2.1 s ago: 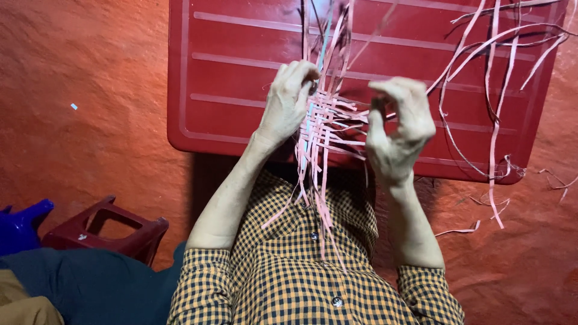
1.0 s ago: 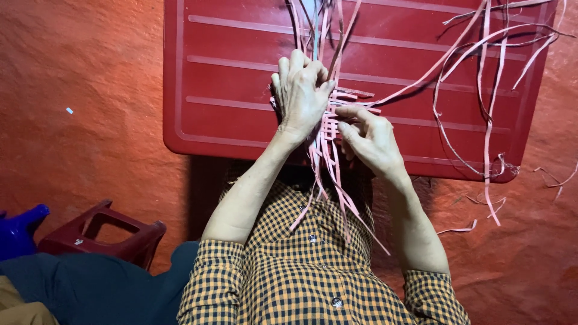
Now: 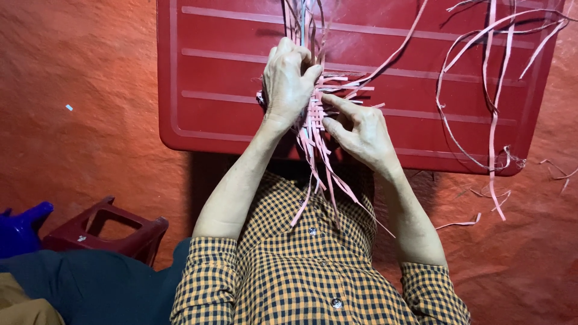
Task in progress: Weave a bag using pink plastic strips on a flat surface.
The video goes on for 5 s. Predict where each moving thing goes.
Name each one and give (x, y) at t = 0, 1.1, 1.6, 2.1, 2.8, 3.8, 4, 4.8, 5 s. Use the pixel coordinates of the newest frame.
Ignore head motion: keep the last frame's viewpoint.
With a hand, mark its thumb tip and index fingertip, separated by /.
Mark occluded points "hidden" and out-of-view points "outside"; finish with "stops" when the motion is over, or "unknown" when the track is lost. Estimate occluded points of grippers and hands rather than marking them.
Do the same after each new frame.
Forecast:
woven panel of pink plastic strips: (313, 108) (292, 98) (296, 96) (292, 89) (322, 113) (312, 106) (317, 107) (313, 102) (305, 104)
left hand: (320, 65)/(309, 69) (274, 113)/(265, 95) (272, 109)/(267, 100) (275, 104)/(269, 101) (308, 124)/(304, 111) (288, 102)/(260, 66) (299, 100)/(257, 47) (290, 88)/(275, 64) (286, 82)/(286, 63)
right hand: (324, 121)/(321, 94) (345, 120)/(351, 108) (423, 76)/(457, 49) (431, 103)/(448, 84) (383, 132)/(380, 112) (340, 123)/(342, 102) (350, 144)/(345, 117) (338, 89)/(367, 65) (333, 110)/(354, 81)

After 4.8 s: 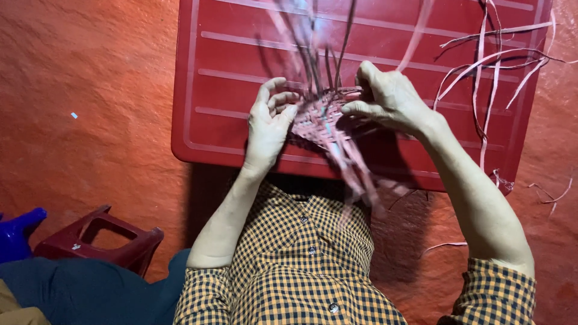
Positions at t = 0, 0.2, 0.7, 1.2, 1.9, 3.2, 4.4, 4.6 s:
woven panel of pink plastic strips: (320, 119) (312, 121) (304, 131) (305, 131) (308, 131) (305, 135) (308, 139) (310, 136)
left hand: (299, 106)/(286, 83) (295, 100)/(296, 82) (297, 96)/(298, 95) (298, 99)/(293, 96) (298, 99)/(292, 104) (301, 100)/(294, 106) (311, 109)/(311, 102) (305, 107)/(309, 103)
right hand: (343, 108)/(371, 88) (338, 127)/(358, 101) (328, 139)/(347, 115) (327, 134)/(346, 113) (319, 100)/(313, 81) (316, 117)/(310, 118) (320, 124)/(311, 113) (332, 92)/(327, 77)

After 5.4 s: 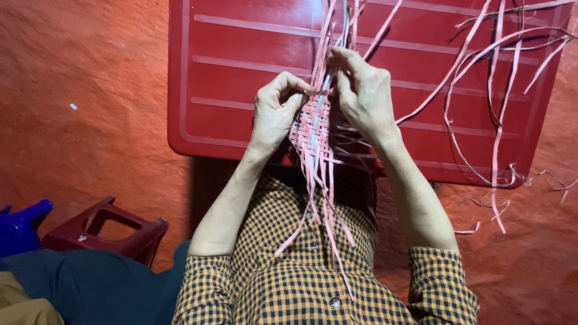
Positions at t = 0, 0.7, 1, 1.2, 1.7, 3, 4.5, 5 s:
left hand: (308, 93)/(309, 90) (307, 91)/(310, 83) (319, 99)/(317, 96) (318, 99)/(318, 96) (318, 100)/(316, 100) (317, 93)/(315, 91) (301, 87)/(300, 80) (303, 87)/(307, 83)
right hand: (343, 71)/(331, 45) (317, 98)/(323, 80) (310, 92)/(323, 91) (312, 93)/(325, 92) (312, 97)/(325, 86) (339, 79)/(331, 72) (315, 91)/(318, 79) (323, 92)/(325, 86)

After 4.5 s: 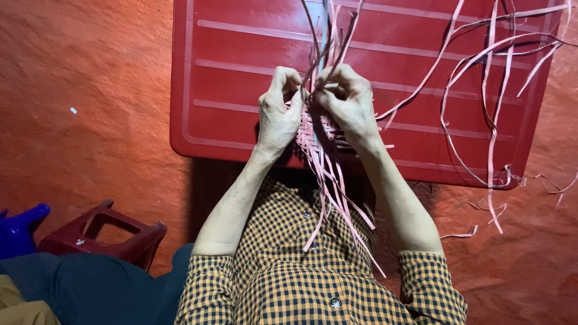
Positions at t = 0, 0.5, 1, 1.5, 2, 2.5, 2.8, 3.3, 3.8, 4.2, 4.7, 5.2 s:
woven panel of pink plastic strips: (312, 129) (312, 129) (305, 128) (304, 137) (305, 143) (308, 145) (306, 146) (306, 152) (305, 150) (314, 149) stops
left hand: (300, 90)/(300, 83) (302, 89)/(306, 85) (298, 104)/(297, 97) (296, 109)/(292, 91) (302, 127)/(297, 111) (301, 123)/(297, 113) (304, 127)/(297, 120) (302, 128)/(297, 132) (296, 126)/(294, 123) (321, 139)/(310, 123) (310, 117)/(309, 119) (313, 118)/(311, 118)
right hand: (314, 93)/(317, 82) (322, 94)/(323, 89) (305, 118)/(303, 117) (304, 132)/(306, 125) (308, 132)/(304, 127) (310, 106)/(320, 90) (314, 116)/(313, 116) (315, 128)/(308, 128) (312, 125)/(307, 126) (342, 128)/(338, 123) (324, 98)/(324, 72) (317, 114)/(316, 86)

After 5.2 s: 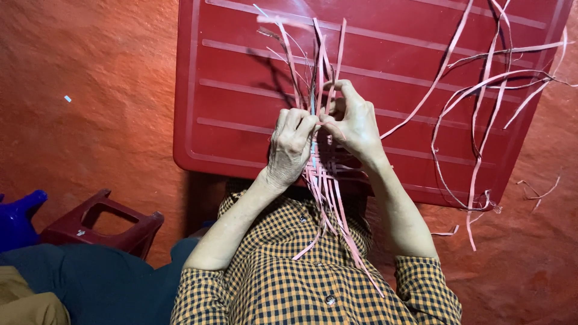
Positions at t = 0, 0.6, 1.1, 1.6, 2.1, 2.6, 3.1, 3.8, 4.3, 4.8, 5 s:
left hand: (320, 125)/(318, 124) (318, 122)/(318, 123) (317, 129)/(324, 125) (315, 128)/(325, 127) (318, 124)/(320, 124) (321, 126)/(321, 119) (329, 143)/(318, 127) (333, 138)/(319, 132) (311, 136)/(293, 97) (307, 125)/(305, 111) (317, 129)/(308, 111)
right hand: (323, 118)/(324, 88) (325, 120)/(324, 112) (338, 119)/(336, 119) (331, 110)/(339, 106) (323, 109)/(327, 108) (331, 147)/(322, 139) (335, 137)/(337, 123) (337, 134)/(337, 127) (338, 136)/(341, 127) (345, 134)/(359, 80) (333, 134)/(343, 77)

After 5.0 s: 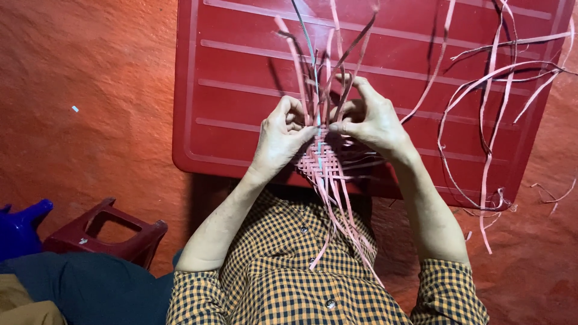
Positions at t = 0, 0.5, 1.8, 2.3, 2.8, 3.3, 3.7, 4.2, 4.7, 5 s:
left hand: (314, 130)/(305, 112) (313, 125)/(308, 111) (317, 127)/(315, 118) (318, 124)/(315, 119) (315, 120)/(312, 115) (310, 123)/(312, 114) (314, 119)/(312, 106) (304, 111)/(310, 98) (315, 123)/(318, 115) (315, 122)/(317, 117)
right hand: (330, 133)/(338, 78) (325, 122)/(331, 86) (330, 117)/(336, 93) (330, 116)/(335, 84) (358, 100)/(377, 81) (328, 123)/(322, 123) (328, 127)/(322, 127) (328, 124)/(324, 123) (336, 126)/(335, 105) (323, 110)/(330, 79)

